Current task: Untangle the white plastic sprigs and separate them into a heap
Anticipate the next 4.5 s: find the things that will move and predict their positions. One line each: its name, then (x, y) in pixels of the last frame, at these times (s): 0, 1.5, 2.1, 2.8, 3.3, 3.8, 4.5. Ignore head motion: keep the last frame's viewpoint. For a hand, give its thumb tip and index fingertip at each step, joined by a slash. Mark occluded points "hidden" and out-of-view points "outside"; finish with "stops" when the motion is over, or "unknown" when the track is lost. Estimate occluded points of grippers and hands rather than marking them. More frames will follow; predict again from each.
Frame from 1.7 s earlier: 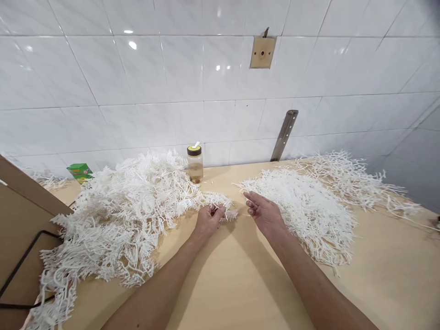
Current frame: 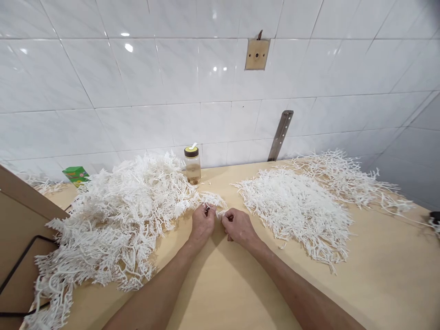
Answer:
tangled clump of white plastic sprigs: (211, 199) (211, 199) (211, 199) (211, 199) (211, 199) (214, 204) (223, 202)
left hand: (216, 207)/(216, 213) (225, 216)/(224, 223) (225, 213)/(221, 223) (223, 214)/(219, 222) (199, 199)/(193, 213) (191, 190)/(194, 208) (204, 198)/(202, 211)
right hand: (224, 218)/(225, 221) (232, 211)/(231, 216) (228, 212)/(225, 214) (249, 202)/(246, 206) (247, 202)/(246, 203) (225, 217)/(222, 215) (242, 205)/(238, 203)

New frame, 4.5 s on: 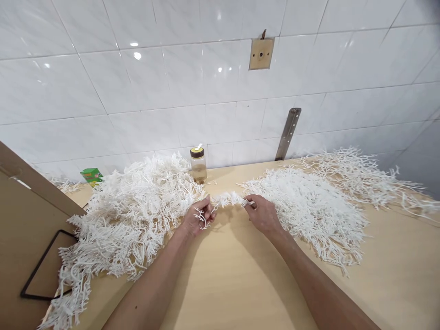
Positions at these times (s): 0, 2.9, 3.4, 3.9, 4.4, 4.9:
tangled clump of white plastic sprigs: (228, 200) (222, 217) (232, 223) (230, 218) (229, 218) (233, 220)
left hand: (209, 196)/(208, 209) (224, 205)/(220, 205) (223, 205)/(219, 207) (223, 212)/(220, 210) (224, 208)/(220, 210) (232, 211)/(222, 220)
right hand: (248, 204)/(244, 202) (242, 199)/(236, 196) (232, 216)/(231, 208) (236, 212)/(234, 210) (234, 208)/(233, 212) (239, 199)/(242, 210)

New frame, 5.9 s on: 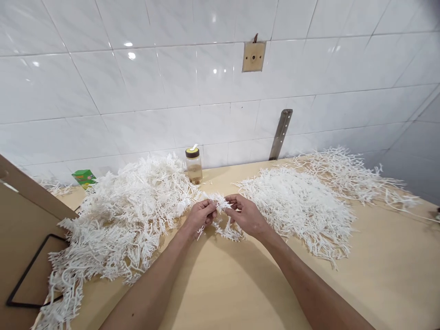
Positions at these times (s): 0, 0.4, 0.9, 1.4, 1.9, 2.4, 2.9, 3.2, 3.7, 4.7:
left hand: (219, 203)/(214, 211) (221, 205)/(219, 206) (223, 204)/(217, 211) (221, 207)/(214, 213) (226, 210)/(223, 218) (230, 210)/(228, 211) (228, 207)/(222, 217) stops
right hand: (226, 209)/(225, 202) (230, 201)/(229, 209) (229, 202)/(230, 209) (228, 204)/(229, 206) (233, 206)/(230, 202) (233, 206)/(231, 203) (233, 200)/(231, 207) (232, 202)/(234, 209) (235, 204)/(233, 208) (229, 204)/(230, 213)

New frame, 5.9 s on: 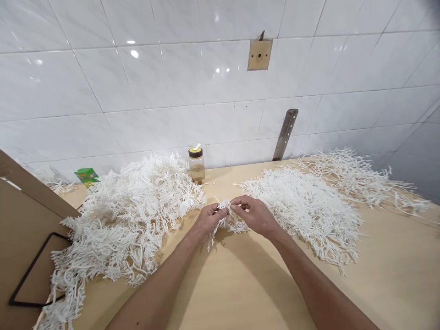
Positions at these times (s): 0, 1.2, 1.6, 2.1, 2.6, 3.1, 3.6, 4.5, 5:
left hand: (230, 209)/(229, 214) (233, 210)/(222, 220) (231, 209)/(228, 216) (231, 207)/(229, 214) (227, 206)/(225, 213) (228, 208)/(227, 213) (229, 207)/(225, 214) stops
right hand: (234, 205)/(231, 207) (236, 211)/(235, 213) (263, 195)/(260, 196) (231, 209)/(230, 214) (246, 204)/(244, 205) (232, 208)/(230, 208) (234, 209)/(233, 213) (230, 213)/(229, 214) (229, 210)/(230, 219)

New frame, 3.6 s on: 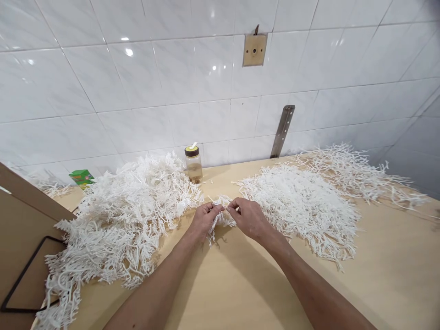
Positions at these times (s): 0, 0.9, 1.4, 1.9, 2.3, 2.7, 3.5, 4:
left hand: (226, 206)/(222, 214) (223, 204)/(220, 213) (224, 205)/(219, 213) (224, 205)/(220, 213) (225, 206)/(221, 213) (219, 202)/(216, 208) (222, 203)/(222, 208) (223, 204)/(218, 211)
right hand: (231, 208)/(230, 213) (227, 212)/(226, 214) (226, 210)/(227, 219) (228, 211)/(229, 217) (226, 213)/(230, 220) (248, 202)/(248, 205) (221, 210)/(227, 216) (229, 212)/(230, 216)

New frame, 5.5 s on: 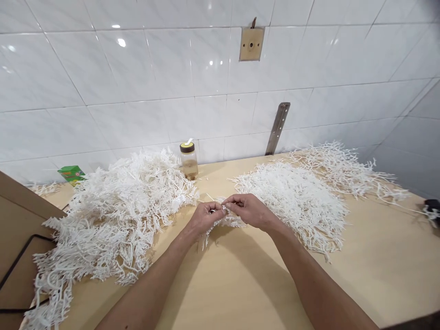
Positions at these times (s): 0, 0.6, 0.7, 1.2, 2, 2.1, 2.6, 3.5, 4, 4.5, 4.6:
tangled clump of white plastic sprigs: (224, 217) (226, 218) (226, 218) (227, 215) (228, 215) (226, 214) (220, 215) (216, 217) (221, 211) (216, 213) (216, 213)
left hand: (229, 211)/(223, 218) (227, 213)/(224, 215) (227, 212)/(224, 216) (225, 209)/(222, 215) (227, 211)/(223, 215) (226, 208)/(221, 212) (223, 205)/(219, 213) (222, 212)/(217, 217) (220, 205)/(216, 211) stops
right hand: (229, 206)/(224, 209) (227, 208)/(228, 213) (228, 208)/(229, 213) (228, 207)/(228, 212) (248, 194)/(246, 196) (254, 191)/(253, 194) (224, 204)/(222, 206) (226, 208)/(224, 211) (239, 194)/(236, 193) (225, 208)/(221, 211) (226, 209)/(222, 213)

